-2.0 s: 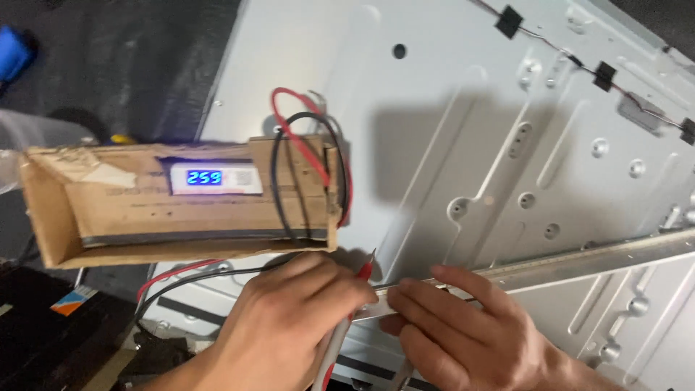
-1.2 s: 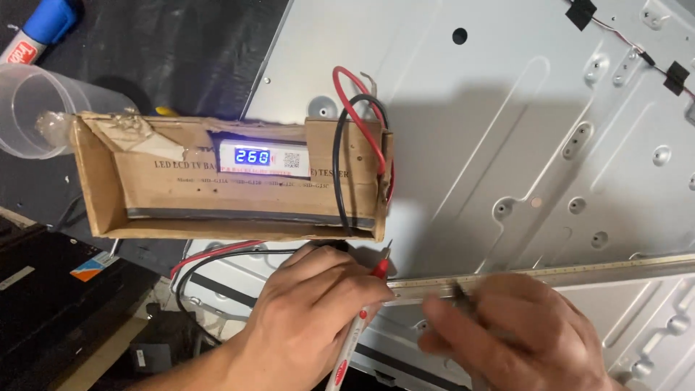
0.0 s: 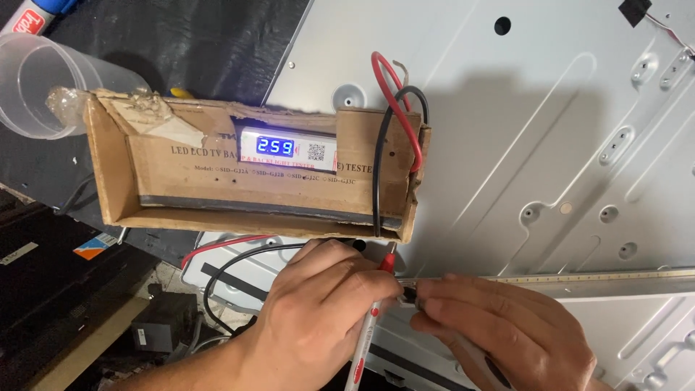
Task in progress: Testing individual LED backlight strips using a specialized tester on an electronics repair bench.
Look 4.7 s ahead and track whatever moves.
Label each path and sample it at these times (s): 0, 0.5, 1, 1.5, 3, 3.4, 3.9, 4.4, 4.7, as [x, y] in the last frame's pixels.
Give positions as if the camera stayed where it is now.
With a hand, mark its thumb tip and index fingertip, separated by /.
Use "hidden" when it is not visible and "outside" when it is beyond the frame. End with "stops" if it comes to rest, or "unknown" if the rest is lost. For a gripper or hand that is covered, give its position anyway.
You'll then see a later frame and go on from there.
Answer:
long aluminum LED backlight strip: [570, 285] [567, 284] [571, 286] [566, 286] [574, 281] [573, 281] [571, 281] [571, 282] [585, 281]
red-tipped gray test probe: [368, 328] [368, 329] [366, 331] [356, 346] [353, 335] [352, 336] [352, 337] [352, 338] [355, 334]
left hand: [379, 277]/[394, 290] [375, 277]/[394, 291] [396, 303]/[393, 289] [380, 318]/[376, 315] [389, 306]/[396, 303] [386, 306]/[394, 304] [390, 299]/[391, 300] stops

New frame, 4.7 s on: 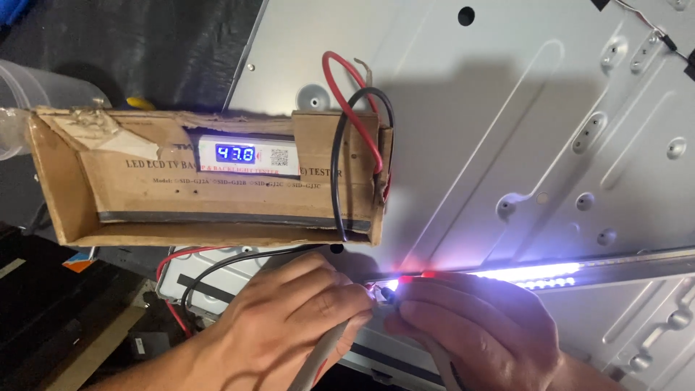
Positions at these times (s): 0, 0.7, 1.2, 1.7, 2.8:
long aluminum LED backlight strip: [554, 275] [569, 273] [544, 275] [542, 273] [680, 258]
red-tipped gray test probe: [326, 343] [332, 344] [324, 349] [323, 346] [336, 333]
left hand: [363, 306]/[362, 309] [368, 318]/[371, 306] [358, 316]/[367, 306] [354, 314]/[366, 302] [371, 311]/[380, 302]
right hand: [387, 319]/[406, 299] [390, 331]/[411, 308] [389, 328]/[410, 307] [387, 324]/[406, 300] [402, 323]/[415, 298]

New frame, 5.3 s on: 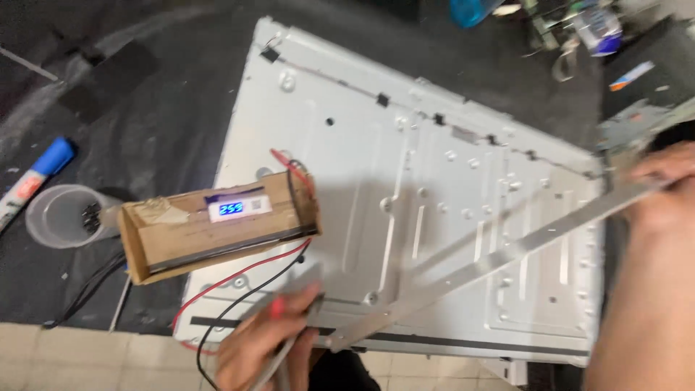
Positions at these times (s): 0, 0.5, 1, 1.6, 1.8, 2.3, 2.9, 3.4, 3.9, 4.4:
long aluminum LED backlight strip: [516, 250] [489, 233] [486, 240] [472, 235] [456, 232] [427, 249] [405, 258] [396, 267] [389, 272] [390, 271]
red-tipped gray test probe: [281, 353] [329, 318] [331, 334] [333, 331] [323, 334] [239, 374] [266, 375] [269, 371] [265, 375] [271, 371]
black-tipped gray test probe: [282, 350] [322, 301] [335, 293] [342, 307] [336, 304] [267, 374] [270, 378] [274, 375] [272, 376] [281, 376]
left hand: [300, 322]/[303, 304] [351, 284]/[345, 279] [353, 302]/[352, 292] [349, 300]/[350, 303] [341, 298]/[345, 302] [292, 369]/[276, 340] [290, 362]/[282, 350] [290, 362]/[279, 350] [289, 370]/[276, 353] [309, 344]/[287, 345]
right hand: [660, 172]/[644, 168] [554, 208]/[563, 204] [569, 201]/[566, 202] [537, 205]/[553, 189] [391, 264]/[389, 250] [355, 286]/[354, 285] [335, 296]/[337, 292] [332, 304]/[327, 315] [313, 310]/[319, 318] [318, 305]/[313, 317]

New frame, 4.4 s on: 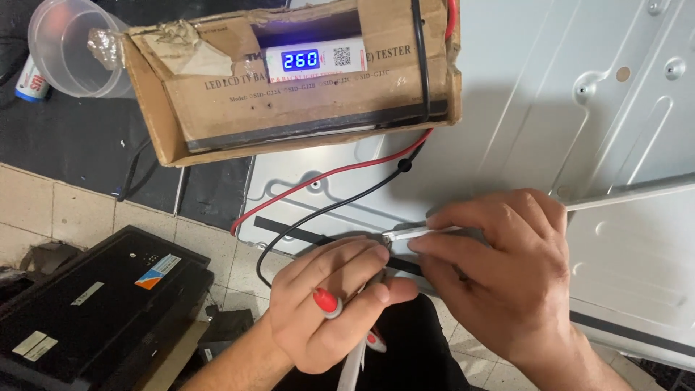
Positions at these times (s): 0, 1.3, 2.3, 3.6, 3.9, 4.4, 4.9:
long aluminum LED backlight strip: [586, 204] [585, 205] [585, 208] [567, 215] [570, 213] [584, 213] [589, 213]
red-tipped gray test probe: [347, 319] [347, 325] [353, 324] [336, 294] [339, 293] [344, 286] [303, 339]
black-tipped gray test probe: [361, 331] [362, 332] [362, 335] [452, 319] [452, 314] [455, 318] [457, 320]
left hand: [409, 291]/[376, 291] [408, 289]/[380, 293] [410, 303]/[382, 282] [365, 251]/[353, 263] [367, 248]/[355, 264] [371, 244]/[367, 252] [341, 293]/[323, 262]
right hand: [428, 233]/[418, 250] [393, 256]/[412, 253] [397, 278]/[401, 268] [396, 281]/[412, 283] [398, 269]/[413, 273] [404, 271]/[414, 273] [407, 273]/[415, 273]

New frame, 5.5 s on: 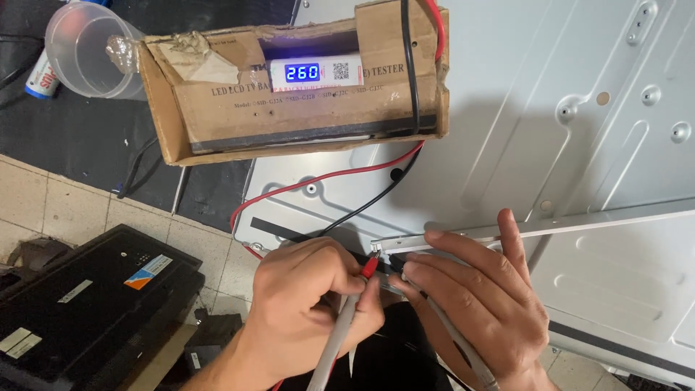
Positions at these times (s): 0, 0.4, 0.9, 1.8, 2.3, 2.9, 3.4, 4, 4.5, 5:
long aluminum LED backlight strip: [570, 223] [571, 223] [572, 223] [574, 223] [573, 222] [571, 222] [571, 222] [571, 222] [586, 219] [578, 222]

